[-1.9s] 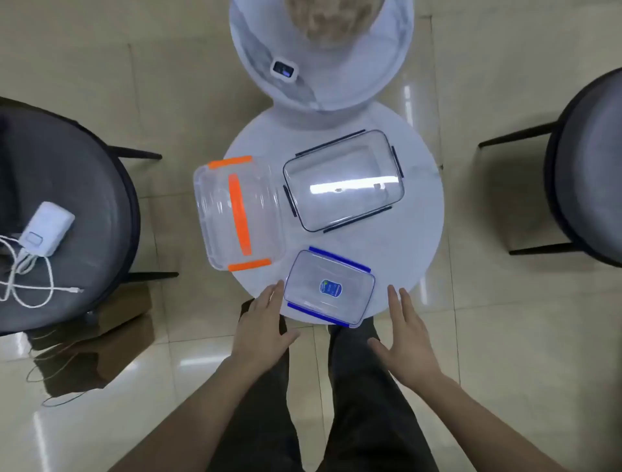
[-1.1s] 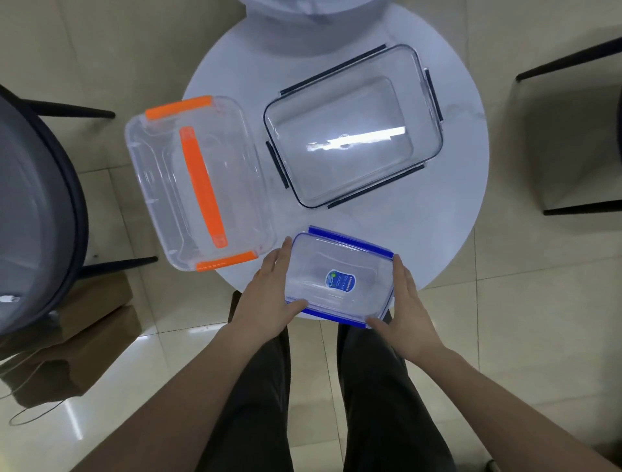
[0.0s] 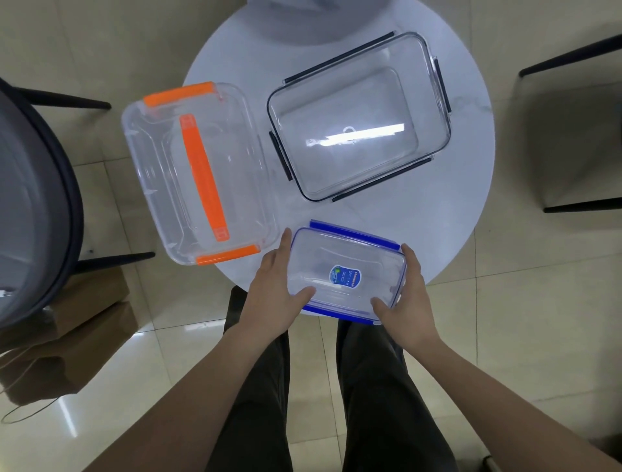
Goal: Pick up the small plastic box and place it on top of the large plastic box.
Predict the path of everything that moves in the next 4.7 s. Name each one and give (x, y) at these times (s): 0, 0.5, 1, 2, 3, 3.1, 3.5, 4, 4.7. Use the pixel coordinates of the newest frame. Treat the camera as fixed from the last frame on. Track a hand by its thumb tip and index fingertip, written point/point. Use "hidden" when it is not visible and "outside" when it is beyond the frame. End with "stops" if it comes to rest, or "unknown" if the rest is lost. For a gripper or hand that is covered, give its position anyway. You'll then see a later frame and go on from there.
clear plastic box with blue clips: (346, 273) (358, 284) (333, 254) (191, 172) (177, 152) (177, 152) (173, 159) (180, 171) (180, 168)
left hand: (317, 284)/(287, 230) (319, 299)/(291, 242) (279, 281)/(231, 217) (122, 172)/(95, 132) (147, 204)/(119, 184) (141, 204)/(133, 193) (125, 196)/(126, 174) (118, 192)/(122, 166) (117, 191)/(124, 167)
right hand: (363, 295)/(396, 250) (388, 299)/(427, 251) (394, 274)/(433, 206) (276, 197)/(302, 122) (246, 202)/(277, 149) (242, 205)/(269, 153) (223, 232)/(260, 195) (215, 237)/(260, 214) (215, 240)/(263, 217)

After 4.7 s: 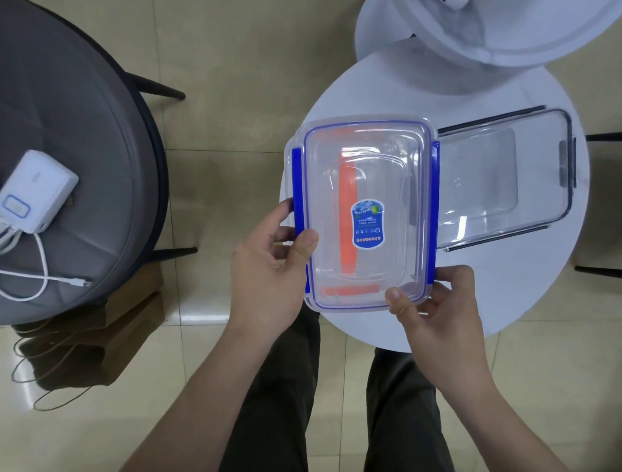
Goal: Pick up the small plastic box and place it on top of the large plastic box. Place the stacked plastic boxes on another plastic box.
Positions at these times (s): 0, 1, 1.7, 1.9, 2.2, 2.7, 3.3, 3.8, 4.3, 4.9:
left hand: (312, 231)/(293, 198) (299, 229)/(289, 195) (306, 228)/(297, 193) (304, 228)/(300, 195) (310, 230)/(301, 194) (292, 228)/(290, 220) (293, 249)/(287, 222) (317, 246)/(292, 208) (318, 245)/(295, 206) (314, 247)/(297, 206)
right hand: (390, 292)/(423, 272) (380, 290)/(413, 278) (386, 293)/(421, 275) (388, 294)/(423, 275) (387, 293)/(422, 276) (385, 303)/(410, 267) (425, 262)/(403, 249) (417, 227)/(402, 213) (399, 233)/(398, 212) (410, 231)/(396, 214)

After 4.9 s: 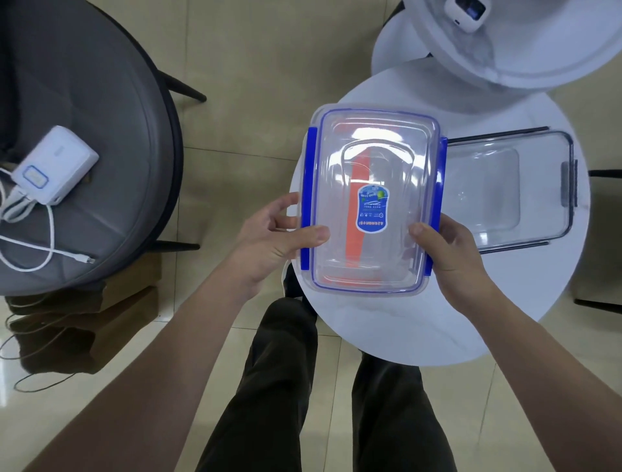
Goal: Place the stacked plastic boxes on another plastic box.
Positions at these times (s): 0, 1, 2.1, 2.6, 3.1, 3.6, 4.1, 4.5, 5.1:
clear plastic box with blue clips: (372, 201) (364, 208) (551, 207) (620, 196) outside outside outside outside outside
clear plastic box with orange handle: (358, 206) (347, 215) (493, 214) (546, 204) (554, 205) (573, 209) (578, 213) (592, 216) (581, 210)
left hand: (321, 232)/(306, 197) (304, 249)/(296, 206) (513, 240)/(444, 191) (590, 218)/(523, 174) (609, 208)/(514, 159) outside/(548, 124) outside/(497, 130) outside/(518, 249) outside/(532, 232)
right hand: (415, 225)/(402, 211) (418, 241)/(401, 223) outside/(564, 223) outside/(618, 226) outside outside outside outside outside

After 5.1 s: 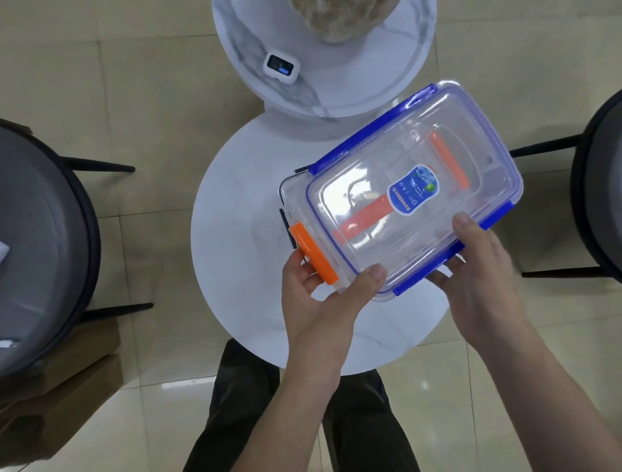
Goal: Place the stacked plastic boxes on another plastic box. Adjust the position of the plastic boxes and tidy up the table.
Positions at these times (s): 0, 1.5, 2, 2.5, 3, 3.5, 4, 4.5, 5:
clear plastic box with blue clips: (413, 189) (397, 179) (392, 180) (390, 171) (387, 169) (383, 168) stops
clear plastic box with orange handle: (383, 207) (370, 195) (369, 195) (368, 192) (367, 192) (364, 192) stops
left hand: (381, 272)/(326, 237) (348, 257)/(308, 226) (351, 251)/(308, 222) (354, 246)/(312, 221) (348, 252)/(316, 221) (345, 245)/(315, 220) (294, 261)/(277, 247) (287, 270)/(304, 272) (312, 269)/(311, 269)
right hand: (454, 217)/(449, 204) (424, 210)/(436, 201) (420, 209)/(439, 201) (421, 206)/(439, 201) (433, 213)/(446, 204) (429, 216)/(441, 207) (462, 229)/(447, 231) (440, 229)/(431, 227) (415, 226)/(416, 222)

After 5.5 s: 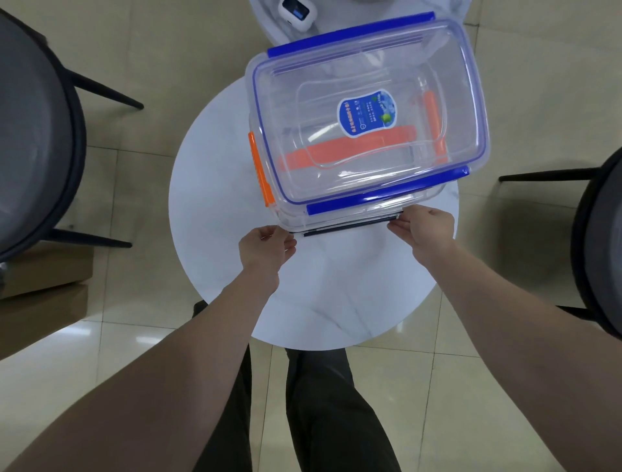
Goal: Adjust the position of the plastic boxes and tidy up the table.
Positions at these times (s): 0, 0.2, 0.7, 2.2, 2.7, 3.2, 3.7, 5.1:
clear plastic box with blue clips: (368, 113) (371, 112) (369, 113) (496, 139) (519, 148) (537, 117) (554, 82) (575, 67)
clear plastic box with orange handle: (350, 148) (351, 147) (351, 147) (443, 155) (459, 159) (474, 129) (491, 101) (503, 100)
clear plastic box with black clips: (344, 170) (345, 168) (346, 168) (413, 162) (420, 160) (431, 132) (443, 109) (451, 108)
left hand: (286, 226)/(283, 232) (286, 222)/(283, 229) (287, 219)/(284, 226) (334, 153)/(325, 156) (354, 142)/(342, 147) (365, 124)/(352, 130) (374, 104)/(361, 110) (364, 133)/(336, 142)
right hand: (399, 209)/(400, 212) (398, 208)/(402, 211) (399, 207)/(402, 208) (394, 255)/(391, 259) (390, 255)/(389, 259) (395, 245)/(399, 245) (404, 227)/(409, 227) (404, 221)/(400, 236)

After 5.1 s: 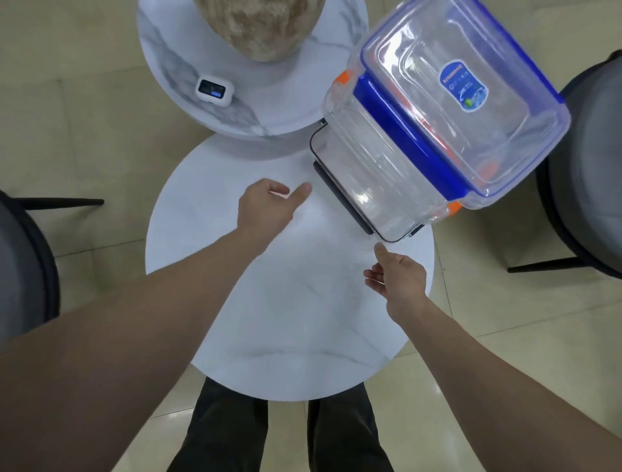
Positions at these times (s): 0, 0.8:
left hand: (310, 182)/(289, 194) outside
right hand: (376, 246)/(378, 262) (305, 72)/(296, 28)

